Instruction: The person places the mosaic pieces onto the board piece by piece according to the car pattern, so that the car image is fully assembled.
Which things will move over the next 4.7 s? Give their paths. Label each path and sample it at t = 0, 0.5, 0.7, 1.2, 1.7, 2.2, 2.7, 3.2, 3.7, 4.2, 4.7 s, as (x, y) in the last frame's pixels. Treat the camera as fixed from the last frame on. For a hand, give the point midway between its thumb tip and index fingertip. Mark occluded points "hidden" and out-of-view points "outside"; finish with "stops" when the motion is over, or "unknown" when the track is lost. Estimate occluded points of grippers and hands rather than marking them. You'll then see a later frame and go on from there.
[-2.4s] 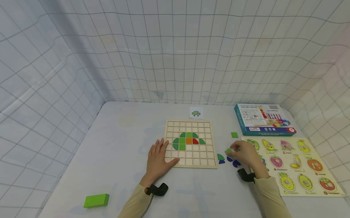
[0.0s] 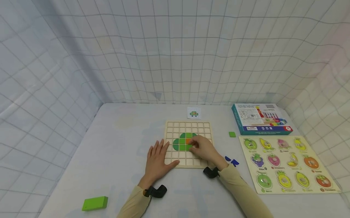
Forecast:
light green square tile: (232, 134) (232, 134) (232, 134) (232, 134) (232, 135) (232, 135) (231, 136) (229, 138) (227, 140) (222, 138) (202, 141)
right hand: (183, 147) (184, 149) (184, 149) (200, 144) (220, 138) (225, 138) (225, 137) (223, 139) (221, 141) (215, 138) (198, 141)

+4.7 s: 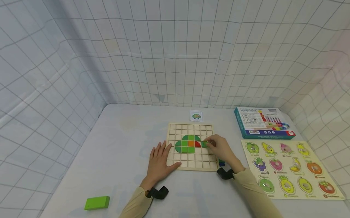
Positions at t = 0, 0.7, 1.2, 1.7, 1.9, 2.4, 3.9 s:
light green square tile: (205, 144) (197, 149) stops
right hand: (200, 143) (192, 148) (192, 149) (193, 151) (194, 151) (192, 151) (214, 159)

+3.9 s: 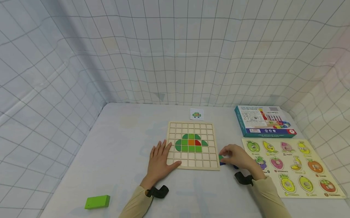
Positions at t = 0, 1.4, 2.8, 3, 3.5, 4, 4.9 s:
dark green quarter-circle tile: (221, 157) (223, 151) (204, 149) stops
right hand: (214, 158) (216, 151) (200, 147) (200, 147) (201, 148) (213, 149) (217, 163)

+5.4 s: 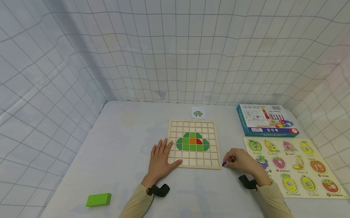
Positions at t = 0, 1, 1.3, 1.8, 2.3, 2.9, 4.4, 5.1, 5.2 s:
blue semicircle tile: (224, 163) (206, 155) (193, 154) (185, 152) stops
right hand: (218, 163) (199, 157) (188, 155) (180, 153) (180, 153) (180, 154) (224, 159) stops

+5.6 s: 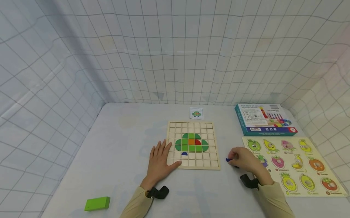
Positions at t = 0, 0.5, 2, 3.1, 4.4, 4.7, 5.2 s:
blue semicircle tile: (229, 160) (221, 157) (184, 156) stops
right hand: (223, 161) (214, 159) (178, 157) (178, 157) (231, 162) stops

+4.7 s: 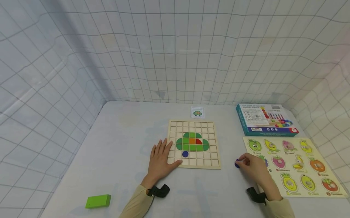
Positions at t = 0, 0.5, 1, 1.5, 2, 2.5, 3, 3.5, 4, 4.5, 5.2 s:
blue semicircle tile: (238, 160) (236, 160) (233, 156) (233, 156) (235, 155) (222, 153) (204, 154) (199, 154) stops
right hand: (232, 161) (231, 161) (226, 158) (225, 158) (226, 157) (216, 154) (197, 155) (193, 155) stops

